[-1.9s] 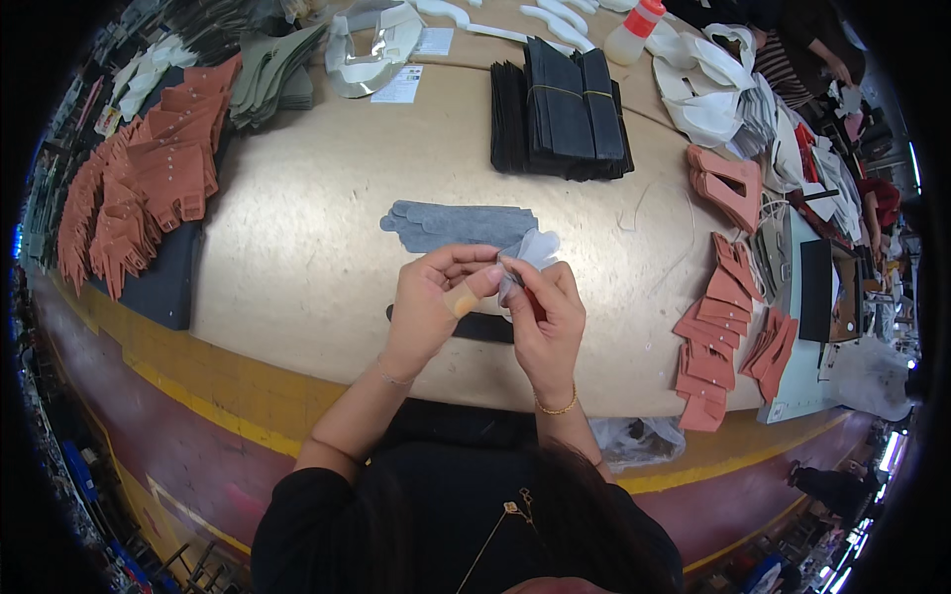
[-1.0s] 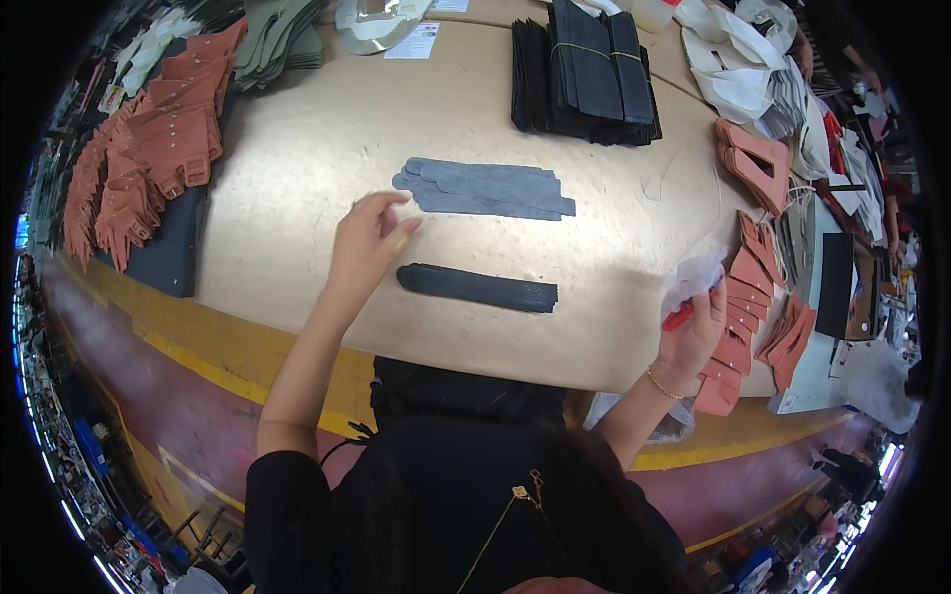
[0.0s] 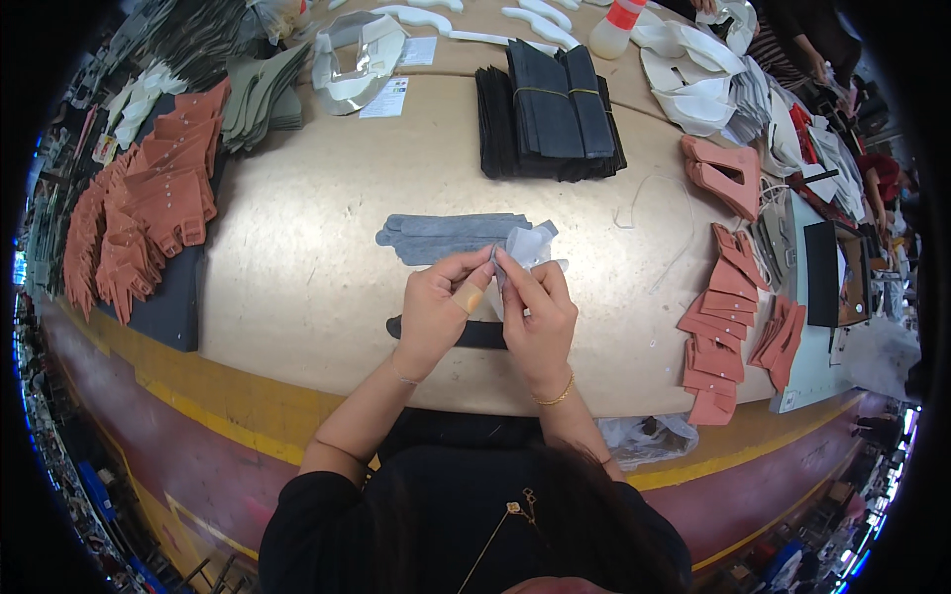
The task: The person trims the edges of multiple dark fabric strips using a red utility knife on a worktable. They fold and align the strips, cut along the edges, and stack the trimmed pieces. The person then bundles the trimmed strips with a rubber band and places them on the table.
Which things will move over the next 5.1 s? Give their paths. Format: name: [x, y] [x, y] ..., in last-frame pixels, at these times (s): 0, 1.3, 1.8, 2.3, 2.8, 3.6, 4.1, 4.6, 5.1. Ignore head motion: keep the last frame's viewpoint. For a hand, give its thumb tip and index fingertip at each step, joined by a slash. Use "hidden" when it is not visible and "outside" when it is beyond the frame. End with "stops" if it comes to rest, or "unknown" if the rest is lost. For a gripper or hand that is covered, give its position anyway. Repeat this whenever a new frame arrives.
red thread snips: hidden [644, 327] [618, 319] [629, 302] [633, 302] [459, 269] [661, 291] [512, 295] [525, 286]
bunch of translucent backing film: [523, 252] [637, 295] [617, 285] [614, 291] [616, 292] [419, 249] [638, 250] [507, 258] [517, 252]
dark round-ended fabric strip: [519, 242] [464, 332] stops
dark round-ended fabric strip: hidden hidden hidden hidden [458, 247] [460, 249] [461, 250] [526, 253] [522, 246]
dark round-ended fabric strip: hidden hidden hidden hidden [453, 261] [446, 292] [453, 266] stops
left hand: [487, 269]/[490, 251] [406, 263]/[401, 245] [410, 265]/[404, 264] [411, 260]/[411, 254] [401, 258]/[392, 262] [426, 287]/[423, 284] [412, 259]/[413, 256] [470, 263]/[474, 249] [486, 268]/[486, 252]
right hand: [508, 280]/[502, 250] [652, 296]/[660, 275] [618, 292]/[623, 271] [619, 298]/[623, 278] [619, 296]/[623, 275] [432, 233]/[416, 217] [655, 261]/[653, 237] [500, 285]/[492, 259] [504, 277]/[501, 250]

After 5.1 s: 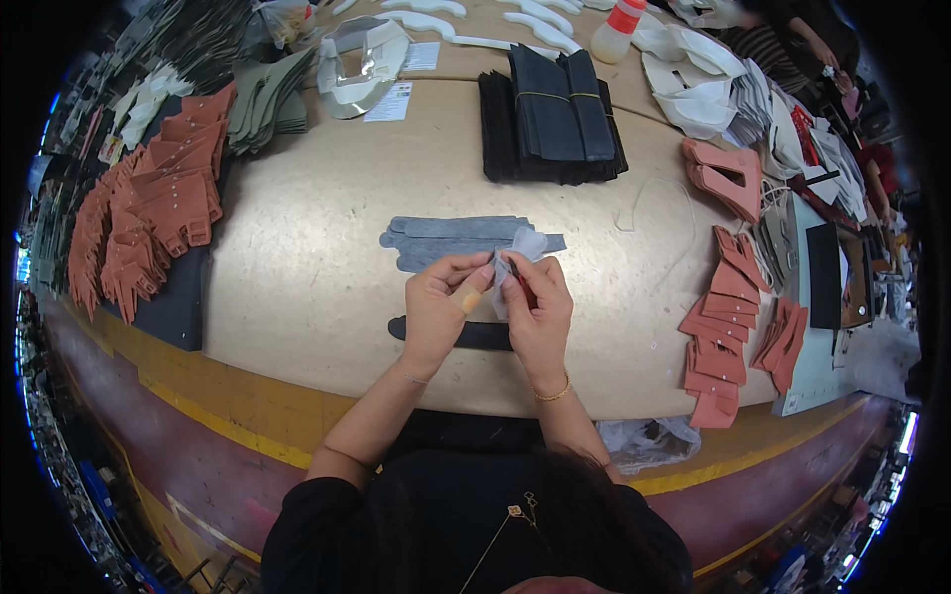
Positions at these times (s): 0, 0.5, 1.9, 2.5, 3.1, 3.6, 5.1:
red thread snips: [526, 288] [624, 328] [501, 307] hidden hidden hidden [517, 296]
bunch of translucent backing film: [519, 254] [608, 299] [505, 272] [512, 265] [509, 273] [597, 309] [509, 265]
dark round-ended fabric strip: [523, 248] [481, 301] [470, 333] [470, 333] [470, 333] [470, 333] hidden
dark round-ended fabric strip: [453, 258] [453, 258] [511, 251] [515, 241] [514, 247] [472, 300] [472, 333]
dark round-ended fabric strip: hidden hidden hidden hidden hidden [467, 252] [513, 237]
left hand: [488, 270]/[488, 254] [432, 295]/[436, 293] [471, 287]/[478, 269] [481, 290]/[486, 272] [478, 283]/[482, 266] [426, 294]/[433, 295] [480, 269]/[482, 249]
right hand: [505, 279]/[503, 252] [639, 304]/[646, 272] [497, 301]/[488, 273] [504, 292]/[497, 265] [501, 291]/[496, 266] [626, 305]/[634, 274] [506, 286]/[498, 255]

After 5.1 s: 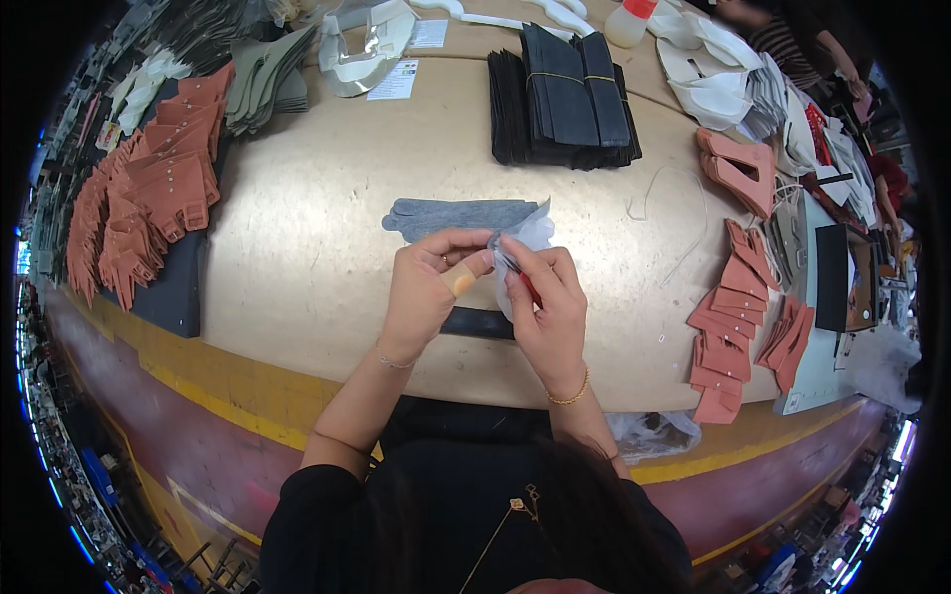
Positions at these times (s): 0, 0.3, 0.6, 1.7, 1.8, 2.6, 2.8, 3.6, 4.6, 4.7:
red thread snips: [526, 285] [532, 285] [536, 285] [672, 330] [672, 328] [630, 316] [628, 314] hidden [648, 334] [666, 340]
bunch of translucent backing film: [519, 252] [530, 246] [529, 247] [663, 291] [663, 283] [623, 274] [618, 272] [536, 248] [634, 284] [643, 291]
dark round-ended fabric strip: [523, 223] [531, 222] [526, 224] [472, 320] stops
dark round-ended fabric strip: hidden hidden hidden [473, 234] [473, 234] [468, 220] [468, 221] [516, 230] [489, 281] [488, 295]
dark round-ended fabric strip: hidden hidden hidden hidden hidden hidden hidden hidden [513, 265] [481, 275]
left hand: [487, 255]/[490, 234] [496, 262]/[501, 245] [497, 259]/[501, 242] [412, 256]/[401, 233] [423, 240]/[413, 217] [417, 228]/[411, 227] [417, 226]/[410, 225] [503, 251]/[511, 234] [417, 278]/[422, 273] [401, 291]/[407, 288]
right hand: [515, 274]/[507, 241] [518, 272]/[513, 240] [514, 270]/[512, 240] [690, 301]/[697, 282] [686, 298]/[694, 279] [635, 285]/[639, 266] [632, 286]/[636, 266] [521, 271]/[519, 240] [673, 297]/[680, 268] [694, 308]/[702, 281]

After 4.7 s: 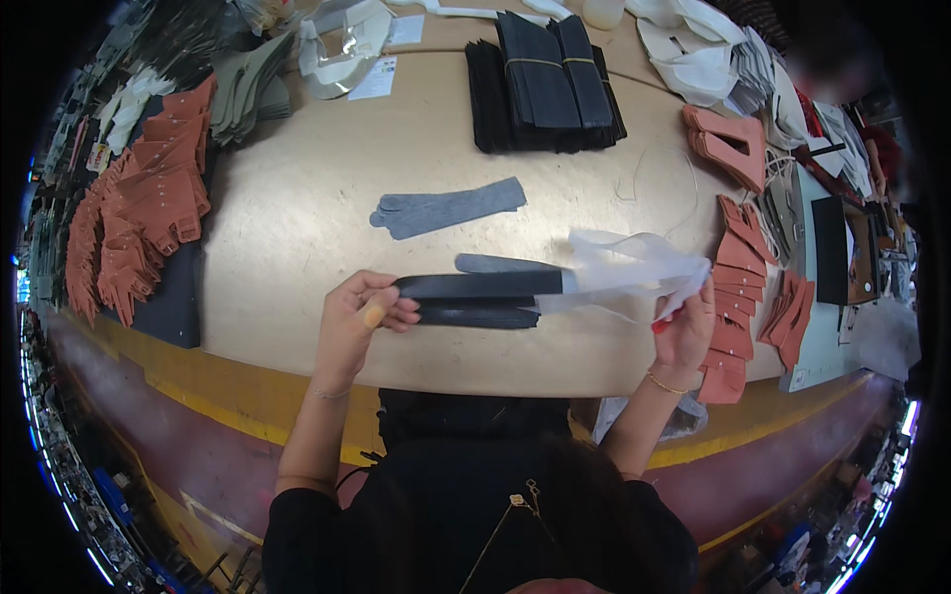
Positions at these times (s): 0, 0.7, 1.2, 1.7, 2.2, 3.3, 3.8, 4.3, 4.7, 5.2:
red thread snips: [663, 321] [714, 388] [733, 416] [678, 417] [635, 415] [525, 292] [558, 258] [550, 258] [531, 260] [481, 260]
bunch of translucent backing film: [636, 272] [598, 294] [769, 392] [682, 407] [614, 412] hidden hidden hidden hidden hidden
dark round-ended fabric strip: [478, 285] [474, 306] [477, 307] [474, 304] [476, 306] [478, 312] [456, 309] stops
dark round-ended fabric strip: [508, 263] [508, 263] [508, 263] [508, 263] [508, 263] [463, 269] [481, 261] [474, 260] [472, 260] [453, 248]
left hand: [391, 287]/[397, 283] [446, 317]/[439, 283] [439, 327]/[437, 288] [446, 328]/[451, 281] [455, 324]/[455, 290] [485, 332]/[490, 296] [456, 271]/[451, 239] [441, 253]/[442, 252] [441, 249]/[432, 250] [451, 239]/[444, 245]
right hand: [690, 286]/[697, 259] [574, 313]/[559, 298] [750, 416]/[757, 408] [588, 389]/[595, 384] [632, 402]/[633, 400] [516, 292]/[519, 274] [538, 261]/[541, 259] [525, 259]/[532, 251] [513, 260]/[519, 247] [477, 256]/[474, 244]

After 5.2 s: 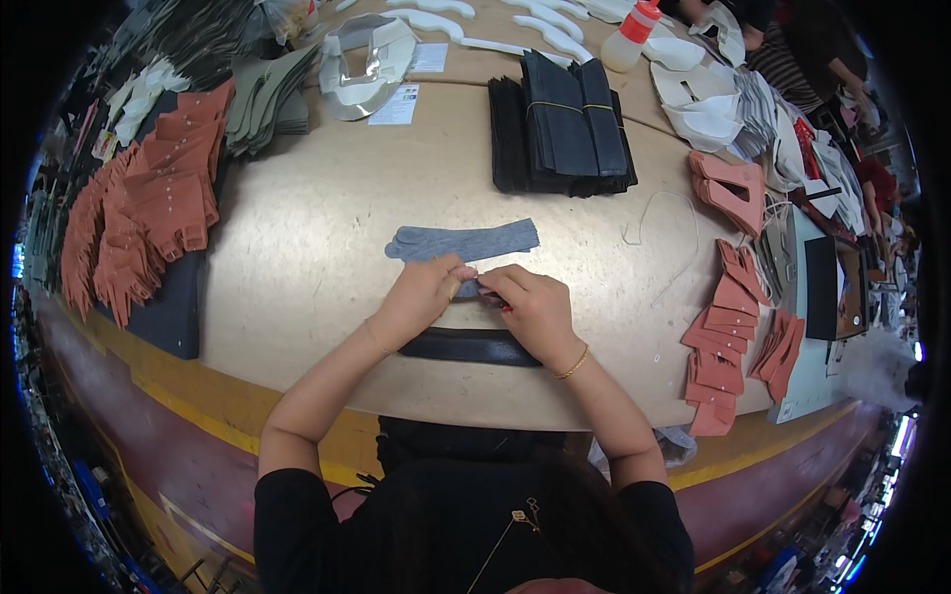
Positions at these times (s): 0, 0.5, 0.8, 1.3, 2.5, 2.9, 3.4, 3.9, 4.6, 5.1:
red thread snips: [493, 297] [499, 293] [499, 297] [670, 276] [456, 311] [459, 292] [507, 347] [550, 343] [574, 334] [545, 315]
dark round-ended fabric strip: [468, 285] [482, 284] [465, 288] [658, 244] [614, 300] stops
dark round-ended fabric strip: hidden hidden hidden [492, 281] [479, 262] [479, 262] [479, 262] [479, 262] [479, 262] [498, 262]
left hand: [465, 275]/[457, 280] [472, 286]/[472, 280] [471, 299]/[470, 282] [441, 296]/[441, 292] [405, 310]/[387, 288] [418, 337]/[397, 312] [429, 326]/[434, 315] [417, 349]/[413, 330] [428, 284]/[417, 261] [455, 275]/[452, 269]
right hand: [489, 293]/[487, 282] [490, 290]/[492, 280] [497, 293]/[496, 281] [660, 254]/[667, 255] [449, 326]/[456, 311] [466, 295]/[470, 289] [498, 366]/[503, 334] [526, 360]/[533, 337] [537, 343]/[560, 308] [533, 318]/[528, 289]

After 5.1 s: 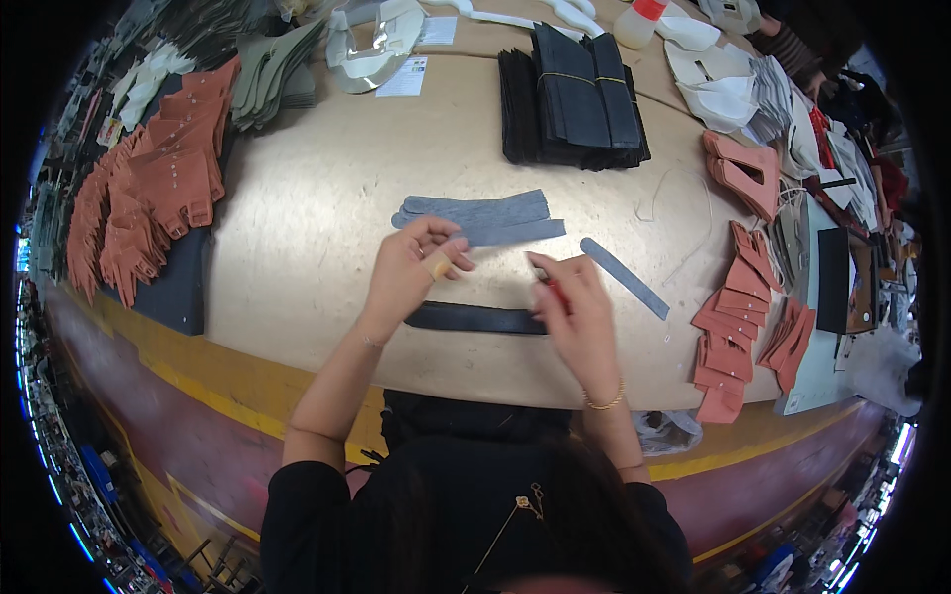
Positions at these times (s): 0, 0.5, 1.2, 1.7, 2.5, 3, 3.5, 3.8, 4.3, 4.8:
red thread snips: [554, 288] [593, 305] [642, 327] [705, 348] [708, 342] [706, 345] [680, 307] [626, 294] [600, 288] [569, 282]
dark round-ended fabric strip: [626, 276] [626, 276] [626, 276] [626, 276] [626, 276] [626, 276] [619, 276] [625, 257] [588, 239] [577, 233]
dark round-ended fabric strip: [507, 233] [530, 242] [494, 285] [481, 315] [512, 323] stops
translucent backing film strip: hidden hidden [622, 277] [705, 300] [697, 303] [699, 304] [714, 304] [664, 301] [590, 264] hidden
left hand: [462, 245]/[460, 239] [486, 267]/[492, 253] [425, 281]/[432, 281] [398, 307]/[402, 306] [499, 342]/[496, 298] [564, 277]/[567, 253] [574, 256]/[576, 240] [586, 246]/[585, 239] [547, 263]/[551, 248] [540, 257]/[545, 243]
right hand: [542, 291]/[538, 261] [511, 285]/[505, 249] [665, 288]/[676, 259] [736, 329]/[744, 316] [723, 325]/[731, 307] [723, 329]/[733, 307] [676, 301]/[684, 282] [612, 288]/[619, 263] [559, 278]/[563, 248] [547, 270]/[555, 241]

